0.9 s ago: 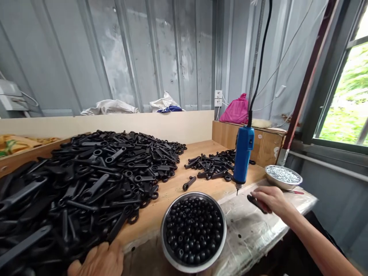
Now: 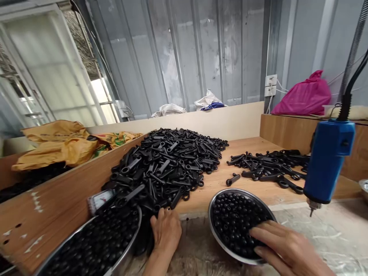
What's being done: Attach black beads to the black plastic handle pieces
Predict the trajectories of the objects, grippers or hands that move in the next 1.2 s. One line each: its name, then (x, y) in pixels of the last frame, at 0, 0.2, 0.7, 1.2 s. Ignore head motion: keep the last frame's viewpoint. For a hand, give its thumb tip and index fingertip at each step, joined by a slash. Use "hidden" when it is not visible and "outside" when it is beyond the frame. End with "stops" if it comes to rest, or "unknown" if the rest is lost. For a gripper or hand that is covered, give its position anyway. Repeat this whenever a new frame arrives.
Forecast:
black plastic handle piece with ring end: (179, 197) (179, 197) (191, 198) (185, 234)
left hand: (174, 217)/(176, 219) (185, 218)/(185, 217) (196, 204)/(194, 196) (190, 241)/(190, 229)

